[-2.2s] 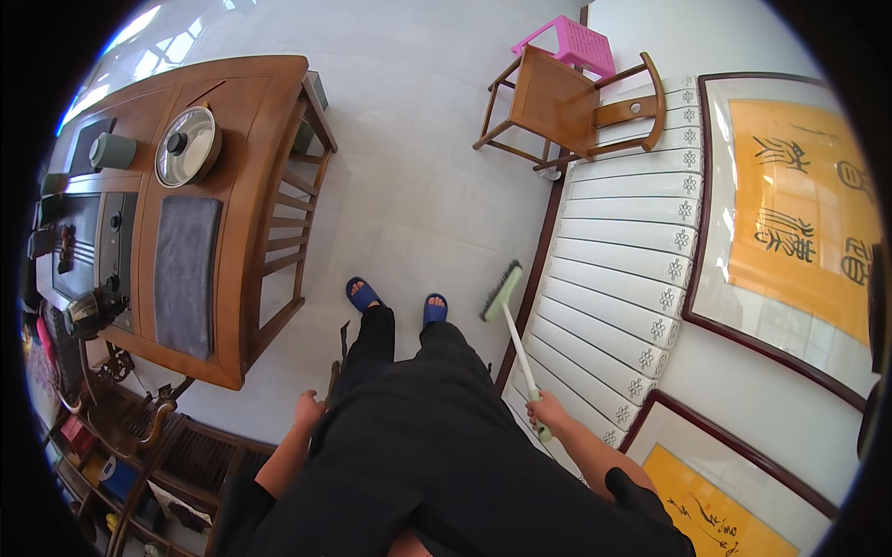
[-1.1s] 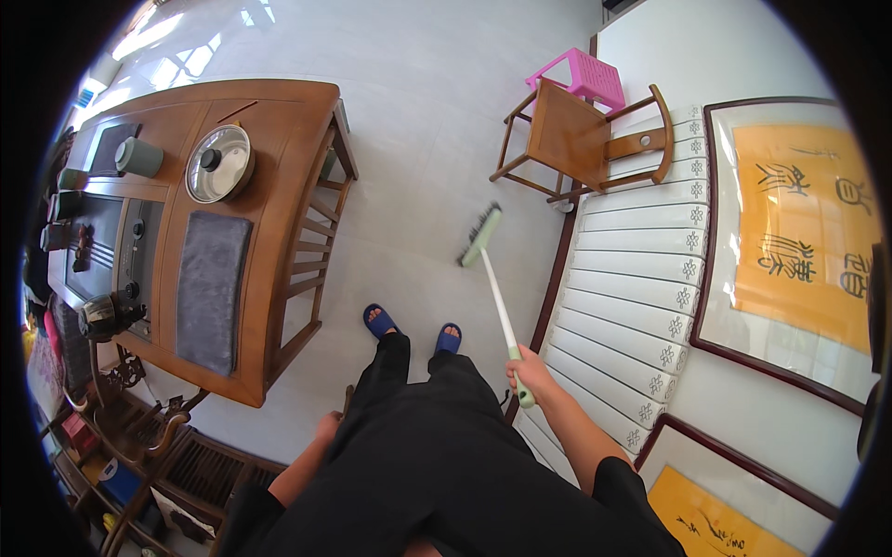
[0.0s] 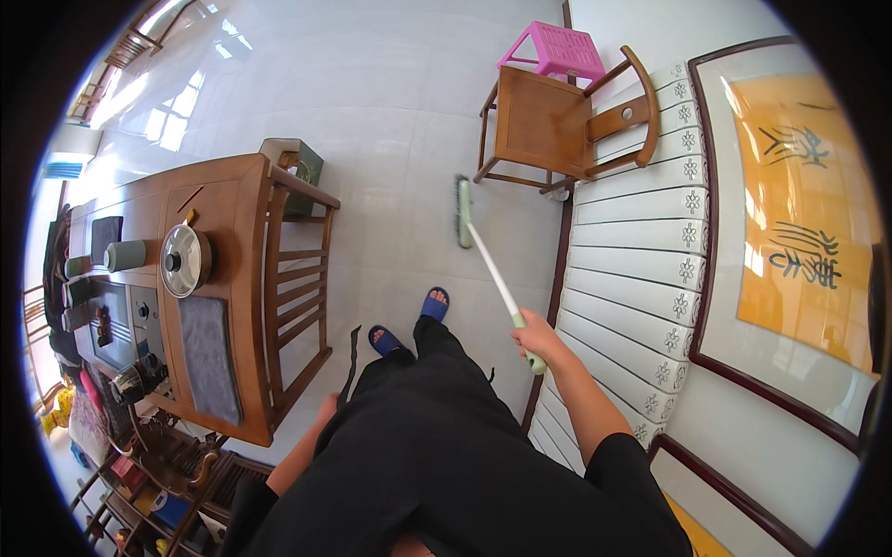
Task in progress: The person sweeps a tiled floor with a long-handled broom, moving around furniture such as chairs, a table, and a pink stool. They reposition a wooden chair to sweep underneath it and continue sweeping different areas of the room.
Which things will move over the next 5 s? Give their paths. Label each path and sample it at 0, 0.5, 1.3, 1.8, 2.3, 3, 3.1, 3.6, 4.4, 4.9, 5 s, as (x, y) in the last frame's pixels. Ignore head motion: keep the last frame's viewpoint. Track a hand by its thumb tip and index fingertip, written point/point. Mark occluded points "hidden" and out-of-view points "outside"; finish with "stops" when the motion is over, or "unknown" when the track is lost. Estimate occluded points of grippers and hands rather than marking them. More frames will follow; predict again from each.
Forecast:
long-handled green and white broom: (491, 267) (509, 246) (445, 249) (392, 207) (382, 261) (372, 134) (376, 147) (401, 104) (347, 437) (324, 493) (314, 493)
left hand: (348, 403)/(345, 401) (352, 406)/(351, 406) (363, 430)/(363, 430) (356, 432)/(357, 431) (367, 432)/(367, 430) (426, 417)/(428, 420) (425, 410)/(428, 413) (444, 410)/(449, 408) (438, 440)/(441, 436) (470, 430)/(473, 426) (471, 423)/(475, 419)
right hand: (514, 333)/(514, 316) (501, 292)/(512, 281) (452, 266)/(452, 268) (425, 268)/(423, 260) (445, 251)/(440, 249) (445, 129)/(425, 131) (461, 127)/(439, 132) (447, 125)/(447, 126) (378, 412)/(370, 396) (320, 475)/(321, 469) (305, 474)/(305, 470)

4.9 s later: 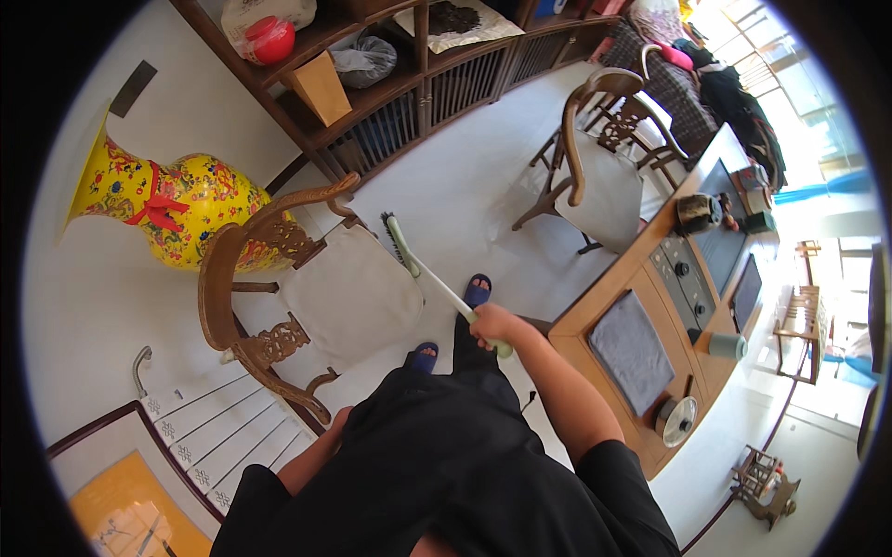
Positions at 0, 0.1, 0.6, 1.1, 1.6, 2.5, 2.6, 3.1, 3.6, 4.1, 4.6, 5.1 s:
long-handled green and white broom: (445, 290) (450, 271) (533, 181) (454, 183) (472, 132) (556, 73) (548, 73) (565, 76) (630, 48) (656, 127) (645, 187) (597, 249)
carved wooden armchair with grey cushion: (602, 178) (602, 178) (602, 178) (602, 178) (602, 178) (602, 178) (602, 178) (602, 178) (602, 178) (602, 171) (543, 145) (507, 141)
left hand: (364, 416)/(362, 416) (368, 419)/(366, 419) (398, 399)/(395, 402) (368, 345)/(371, 349) (373, 303)/(376, 310) (397, 280)/(398, 288) (397, 276)/(399, 285) (383, 255)/(380, 262) (544, 130)/(532, 131) (567, 155)/(558, 156) (485, 92)/(478, 91) (427, 95)/(424, 93)
right hand: (473, 329)/(475, 332) (484, 303)/(486, 306) (553, 216)/(551, 219) (491, 208)/(488, 210) (512, 140)/(511, 142) (577, 93)/(576, 96) (574, 89)/(576, 94) (579, 82)/(584, 87) (642, 79)/(639, 78) (587, 186)/(610, 182) (573, 265)/(596, 262) (520, 297)/(530, 298)

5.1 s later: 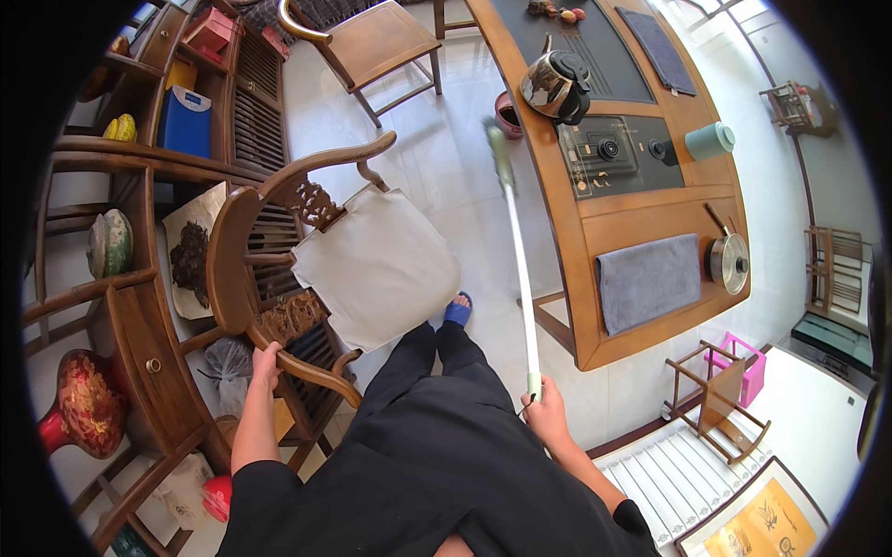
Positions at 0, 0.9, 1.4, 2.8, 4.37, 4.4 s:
long-handled green and white broom: (520, 258) (552, 273) (504, 273) (410, 209) (477, 194) (473, 184)
carved wooden armchair with grey cushion: (348, 265) (352, 306) (356, 304) (354, 310) stops
left hand: (278, 344)/(274, 341) (288, 392)/(284, 389) (289, 390)/(285, 387) (284, 382)/(271, 392) (294, 371)/(270, 371) (297, 359)/(269, 356)
right hand: (528, 395)/(533, 378) (544, 300)/(545, 301) (494, 302)/(496, 302) (409, 239)/(414, 237) (481, 225)/(483, 227) (475, 212)/(476, 215)

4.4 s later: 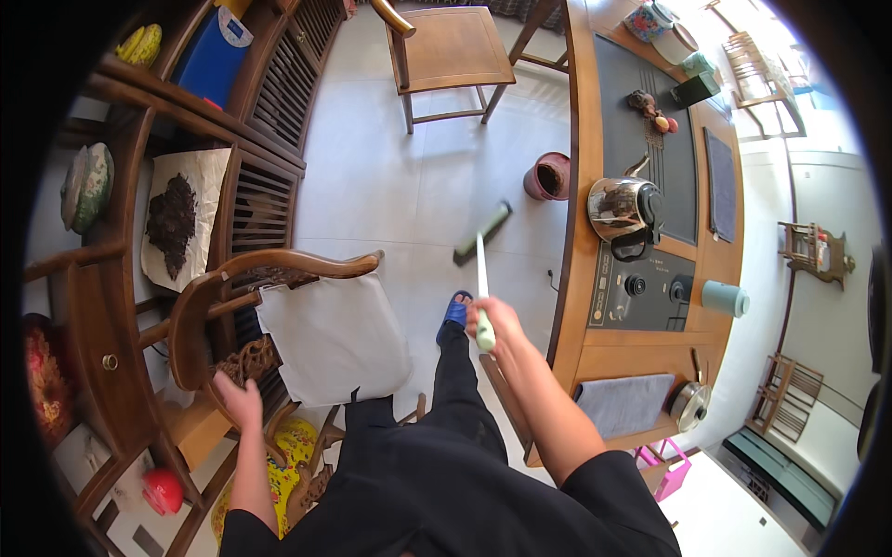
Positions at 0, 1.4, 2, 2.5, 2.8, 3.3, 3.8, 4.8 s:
long-handled green and white broom: (482, 270) (509, 202) (524, 147) (533, 149) (517, 203) (517, 198) (532, 109) (554, 108)
carved wooden armchair with grey cushion: (309, 337) (276, 296) stops
plain wooden chair with curved backrest: (443, 53) (443, 53) (443, 53) (428, 48) (401, 56) (365, 61) (353, 74) (358, 69)
left hand: (246, 382)/(218, 371) (331, 278)/(332, 260) (355, 104)/(336, 108) (388, 42)/(379, 45) (340, 57)/(328, 57) (279, 77)/(273, 72) (259, 101)/(257, 96) (252, 109)/(252, 102)
right hand: (474, 302)/(474, 306) (548, 274)/(534, 255) (574, 232)/(559, 216) (571, 236)/(572, 221) (554, 303)/(552, 304) (515, 235)/(518, 232) (541, 141)/(553, 141) (545, 115)/(543, 114)

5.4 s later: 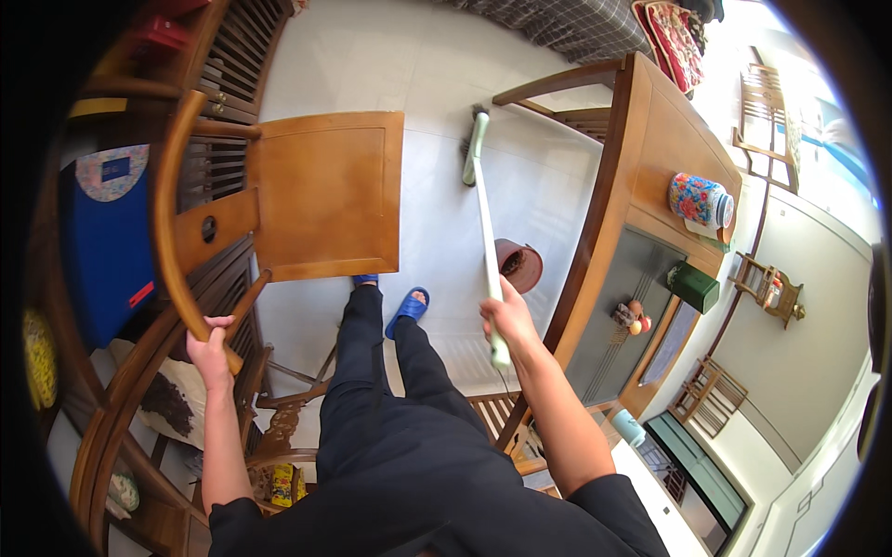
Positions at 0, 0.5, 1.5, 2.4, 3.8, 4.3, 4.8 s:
long-handled green and white broom: (486, 230) (473, 260) (465, 274) (434, 227) (460, 109) (382, 186) (471, 137)
plain wooden chair with curved backrest: (312, 198) (313, 202) (313, 278) (308, 316) (322, 331) (327, 327) (312, 343)
left hand: (220, 327)/(215, 320) (217, 310)/(207, 309) (224, 380)/(209, 367) (216, 361)/(208, 367) (281, 433)/(272, 441) (280, 433)/(272, 442) (263, 413)/(250, 420)
right hand: (485, 305)/(484, 281) (456, 289)/(458, 289) (451, 315)/(454, 309) (502, 320)/(504, 316) (541, 144)/(555, 148) (459, 183)/(474, 181) (579, 163)/(594, 163)

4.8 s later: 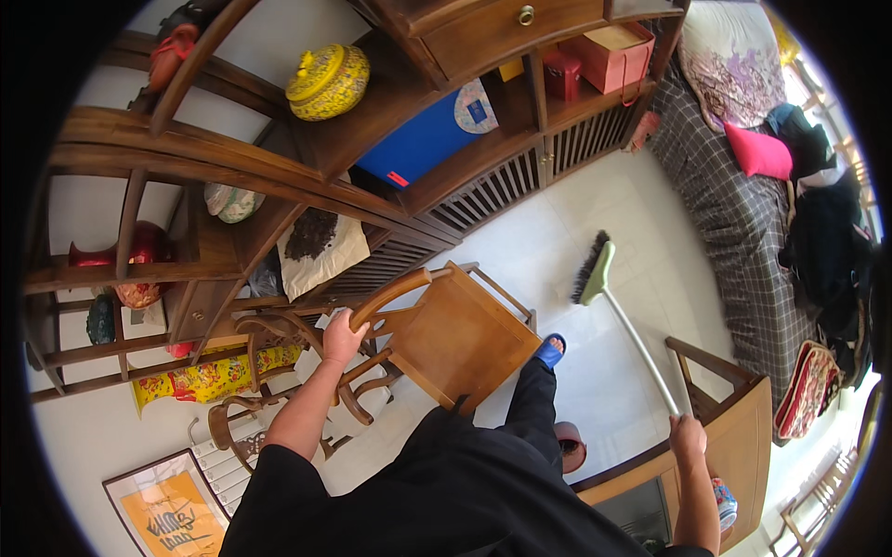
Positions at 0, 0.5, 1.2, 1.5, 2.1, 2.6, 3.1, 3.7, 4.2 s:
long-handled green and white broom: (638, 345) (642, 363) (638, 384) (669, 375) (568, 331) (598, 322) (687, 317) (647, 276) (653, 215)
left hand: (367, 323)/(354, 314) (371, 302)/(358, 294) (372, 293)/(356, 277) (364, 296)/(354, 283) (372, 305)/(359, 286) (371, 310)/(353, 285) (434, 381)/(426, 365) (480, 374)/(478, 373) (459, 395)/(456, 397)
right hand: (674, 416)/(682, 425) (672, 407)/(682, 411) (668, 424)/(677, 430) (693, 419)/(699, 426) (604, 387)/(608, 382) (640, 364)/(644, 360) (730, 350)/(732, 350) (700, 324)/(703, 328) (700, 256)/(703, 261)

